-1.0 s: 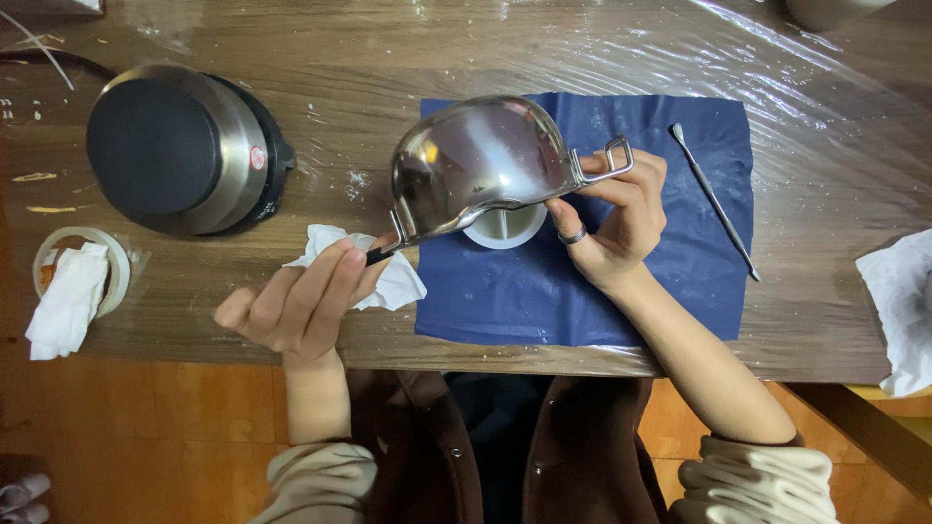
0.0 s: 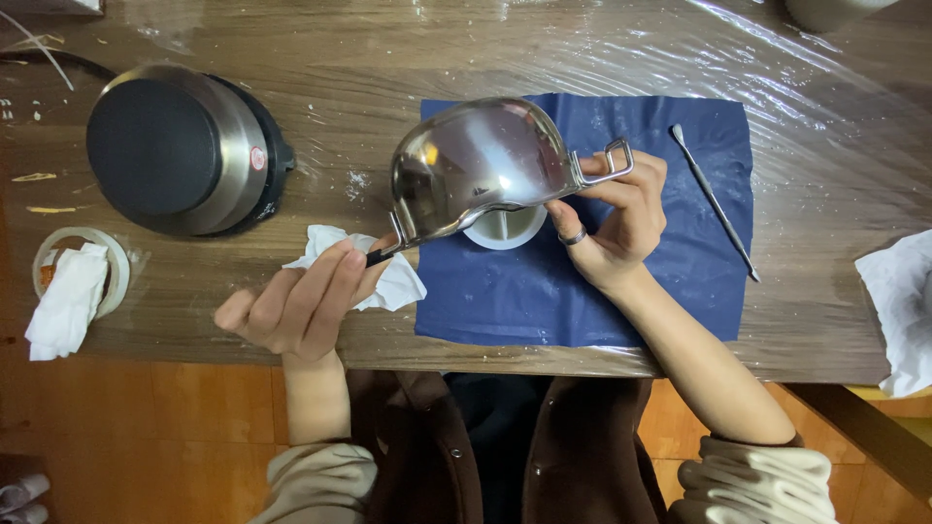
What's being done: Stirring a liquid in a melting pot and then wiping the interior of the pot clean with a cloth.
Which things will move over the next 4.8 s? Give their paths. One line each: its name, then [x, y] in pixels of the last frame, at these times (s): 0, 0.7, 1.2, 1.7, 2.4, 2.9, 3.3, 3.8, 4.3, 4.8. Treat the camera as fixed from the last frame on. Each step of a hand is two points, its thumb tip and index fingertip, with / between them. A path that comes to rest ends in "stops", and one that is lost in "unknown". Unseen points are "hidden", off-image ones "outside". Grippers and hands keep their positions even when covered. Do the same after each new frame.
stainless steel melting pot with black handle: [478, 164] [477, 164] [476, 162] [477, 164] [477, 165] [477, 161] [478, 162] [465, 159] [449, 152] [449, 152]
crumpled white tissue: [364, 269] [364, 269] [364, 269] [364, 269] [364, 269] [364, 269] [364, 269] [364, 269] [357, 287] [395, 312]
left hand: [374, 245]/[358, 254] [375, 248]/[358, 253] [373, 260]/[359, 249] [375, 248]/[358, 254] [375, 248]/[360, 256] [372, 256]/[361, 249] [370, 258]/[367, 242] [332, 235]/[345, 236] [336, 237]/[324, 229] [352, 233]/[320, 221]
right hand: [546, 200]/[573, 187] [546, 200]/[573, 186] [547, 200]/[572, 185] [548, 202]/[573, 187] [544, 202]/[571, 188] [547, 200]/[572, 184] [553, 292]/[597, 289] [377, 286]/[368, 268] [384, 305]/[375, 292] [434, 343]/[440, 331]

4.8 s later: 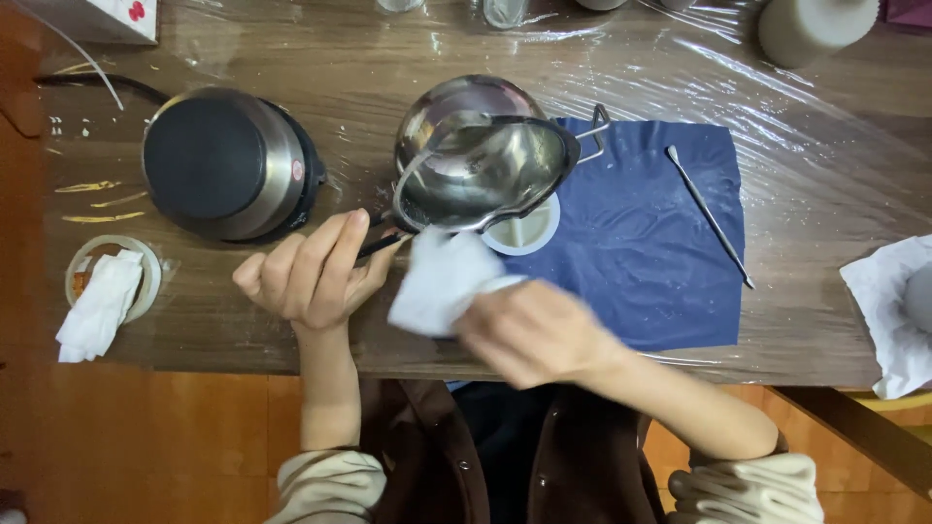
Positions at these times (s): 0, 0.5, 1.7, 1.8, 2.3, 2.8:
crumpled white tissue: [444, 281] hidden hidden hidden [451, 193] [458, 184]
left hand: [390, 227]/[363, 216] [399, 223]/[373, 208] [409, 227]/[375, 211] [410, 231]/[376, 212] [405, 232]/[382, 215] [418, 238]/[384, 217]
right hand: [465, 325]/[468, 319] [509, 142]/[482, 142] [505, 153]/[468, 139] [504, 156]/[469, 136] [496, 163]/[474, 148] [529, 194]/[477, 145]

